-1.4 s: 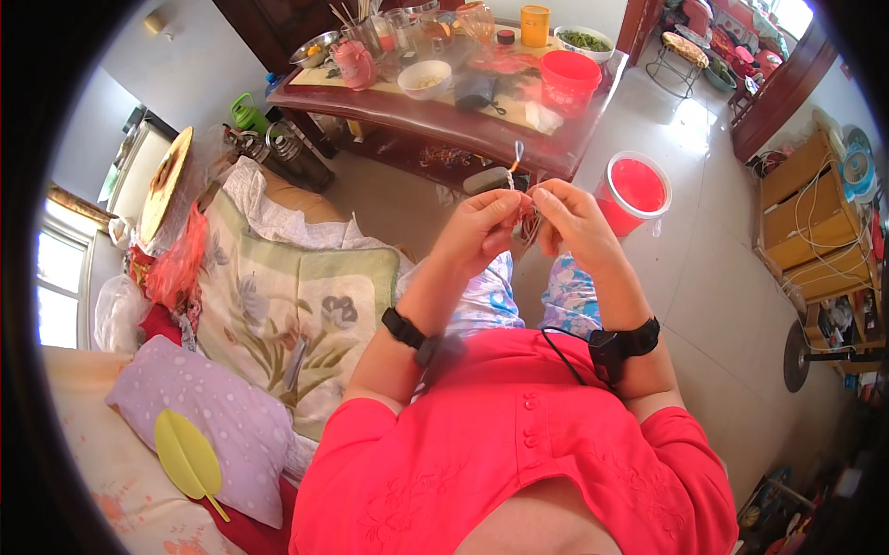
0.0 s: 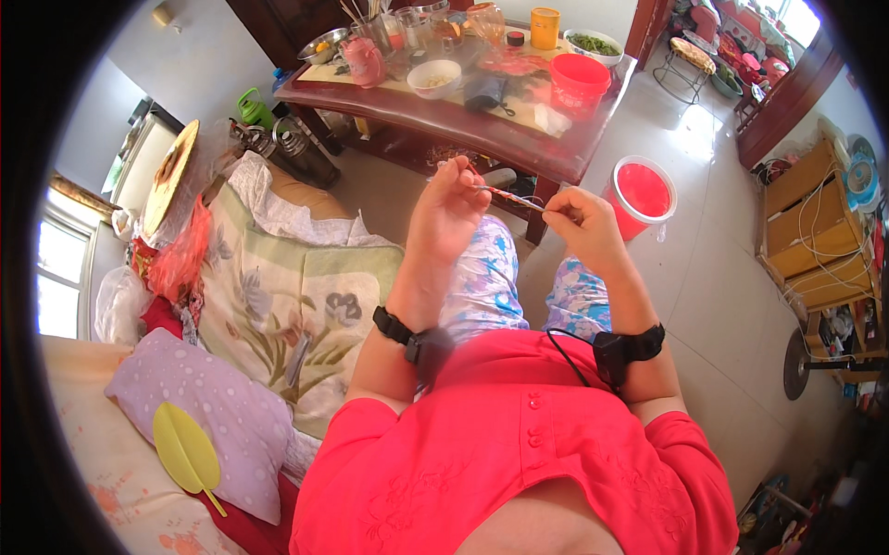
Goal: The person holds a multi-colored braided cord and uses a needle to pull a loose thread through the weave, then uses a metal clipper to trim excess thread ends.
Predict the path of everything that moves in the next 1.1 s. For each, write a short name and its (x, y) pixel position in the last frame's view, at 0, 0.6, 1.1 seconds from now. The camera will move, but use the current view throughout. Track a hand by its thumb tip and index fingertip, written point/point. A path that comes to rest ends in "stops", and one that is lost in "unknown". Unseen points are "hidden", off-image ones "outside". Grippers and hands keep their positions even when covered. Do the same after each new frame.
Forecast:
multi-colored braided cord: (511, 198) (523, 213) (520, 216)
left hand: (448, 170)/(459, 159) (481, 178)/(497, 175) (483, 178)/(501, 175)
right hand: (550, 217)/(550, 214) (546, 203)/(537, 212) (537, 220)/(529, 230)

